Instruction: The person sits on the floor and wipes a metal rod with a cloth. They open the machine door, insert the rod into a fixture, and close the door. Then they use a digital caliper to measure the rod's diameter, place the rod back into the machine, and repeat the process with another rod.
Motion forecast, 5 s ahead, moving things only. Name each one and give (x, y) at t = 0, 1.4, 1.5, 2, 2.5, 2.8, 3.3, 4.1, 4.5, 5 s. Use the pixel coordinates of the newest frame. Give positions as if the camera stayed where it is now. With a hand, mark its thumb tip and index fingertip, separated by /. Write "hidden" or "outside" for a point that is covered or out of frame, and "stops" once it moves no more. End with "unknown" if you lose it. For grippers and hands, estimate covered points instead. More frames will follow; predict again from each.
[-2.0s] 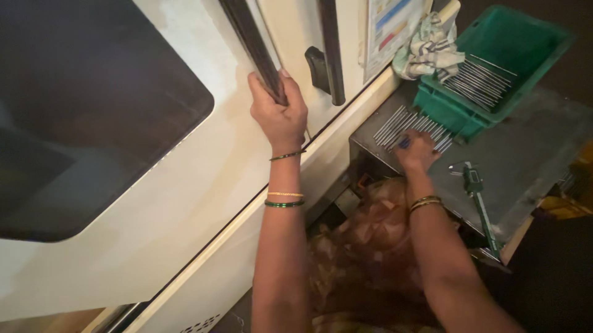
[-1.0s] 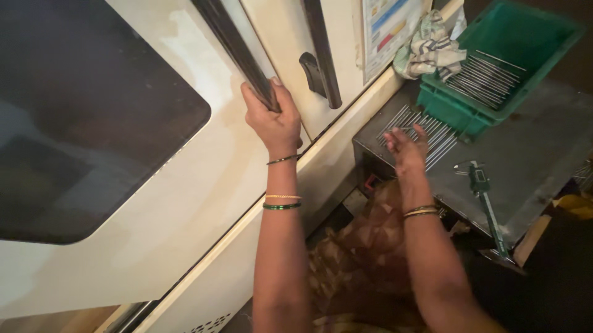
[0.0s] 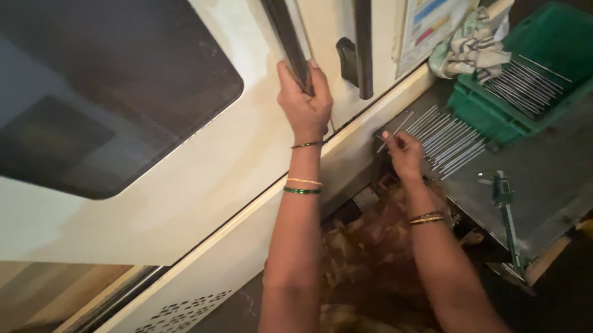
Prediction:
thin steel rod: (396, 132) (385, 143) (385, 145) (383, 145) (378, 140) (371, 149) (380, 143) (381, 148) (377, 152) (379, 156)
white sliding machine door with window: (174, 137) (197, 163) (199, 163) (205, 162) (203, 155) (201, 155) (202, 158) (204, 158) stops
left hand: (313, 61)/(306, 68) (330, 81)/(312, 73) (333, 81)/(315, 74) (335, 82)/(321, 79) (330, 79)/(313, 74) (328, 78)/(314, 76) (329, 81)/(315, 78) (331, 80)/(315, 76) (331, 80)/(316, 77) (336, 79)/(325, 80)
right hand: (383, 130)/(389, 144) (384, 145)/(385, 136) (385, 148)/(385, 138) (385, 148)/(384, 141) (380, 144)/(379, 137) (373, 150)/(374, 144) (380, 145)/(380, 138) (374, 146)/(378, 128) (374, 155)/(381, 123) (376, 156)/(385, 127)

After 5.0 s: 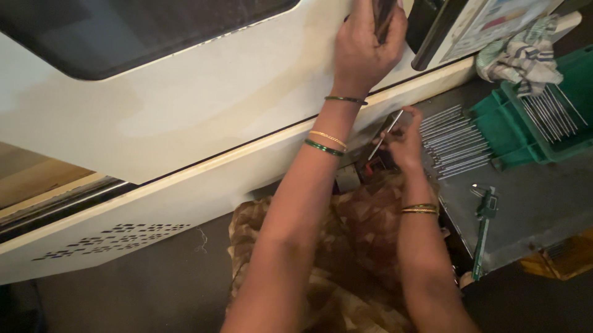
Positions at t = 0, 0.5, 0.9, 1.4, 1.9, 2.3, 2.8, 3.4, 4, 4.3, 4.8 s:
thin steel rod: (385, 135) (408, 110) (408, 99) (403, 93) (402, 95) (405, 93) (408, 95) (409, 95) (391, 109) (381, 115) (377, 114)
white sliding machine door with window: (202, 54) (206, 55) (209, 50) (206, 45) (206, 45) (208, 44) (210, 44) (212, 44) (207, 46) stops
right hand: (382, 134)/(405, 105) (404, 116)/(412, 111) (409, 106)/(413, 97) (404, 103)/(406, 92) (406, 106)/(406, 96) (406, 104)/(407, 93) (410, 105)/(411, 95) (411, 103)/(412, 95) (395, 113)/(395, 108) (384, 118)/(385, 113) (378, 116)/(379, 110)

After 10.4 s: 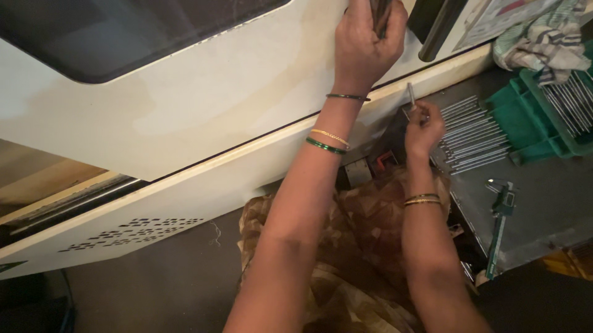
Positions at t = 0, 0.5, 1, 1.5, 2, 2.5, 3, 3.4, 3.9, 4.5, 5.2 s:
thin steel rod: (413, 102) (416, 114) (413, 127) (408, 121) (406, 117) (408, 115) (409, 115) (400, 115) (390, 120) (383, 121) (373, 122)
white sliding machine door with window: (200, 52) (191, 58) (176, 64) (181, 55) (180, 52) (182, 48) (183, 47) (189, 47) stops
left hand: (399, 2)/(381, 5) (400, 2)/outside (410, 10)/outside outside outside outside outside outside outside outside outside
right hand: (415, 103)/(419, 96) (418, 111)/(422, 105) (413, 124)/(418, 112) (406, 130)/(410, 108) (403, 125)/(407, 106) (406, 123)/(410, 105) (409, 123)/(411, 104) (404, 125)/(405, 107) (392, 126)/(393, 115) (388, 129)/(385, 118) (376, 128)/(374, 116)

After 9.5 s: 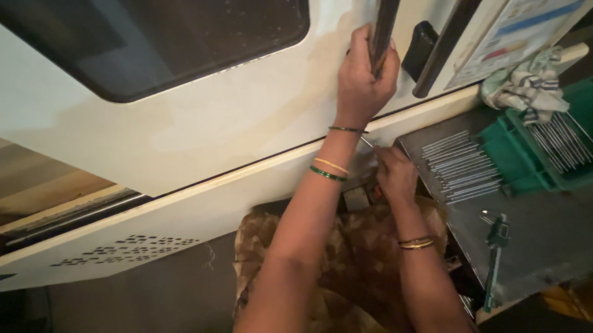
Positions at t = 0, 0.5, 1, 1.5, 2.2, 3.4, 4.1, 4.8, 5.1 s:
thin steel rod: (372, 146) (370, 147) (364, 146) (364, 152) (376, 199) (372, 198) (355, 210) (340, 178) (268, 104)
white sliding machine door with window: (216, 76) (216, 77) (217, 78) (207, 79) (155, 98) outside outside outside outside
left hand: (392, 47)/(377, 30) (393, 46)/(377, 28) (393, 47)/(375, 28) (393, 53)/(377, 34) (378, 80)/(363, 64) (138, 146)/(128, 149) (73, 158)/(63, 162) (75, 140)/(62, 141) (71, 125)/(56, 124)
right hand: (382, 157)/(375, 148) (379, 156)/(372, 146) (371, 160)/(365, 145) (373, 172)/(368, 154) (384, 201)/(384, 190) (364, 210)/(381, 161) (349, 220)/(355, 175) (336, 184)/(336, 175) (266, 104)/(265, 96)

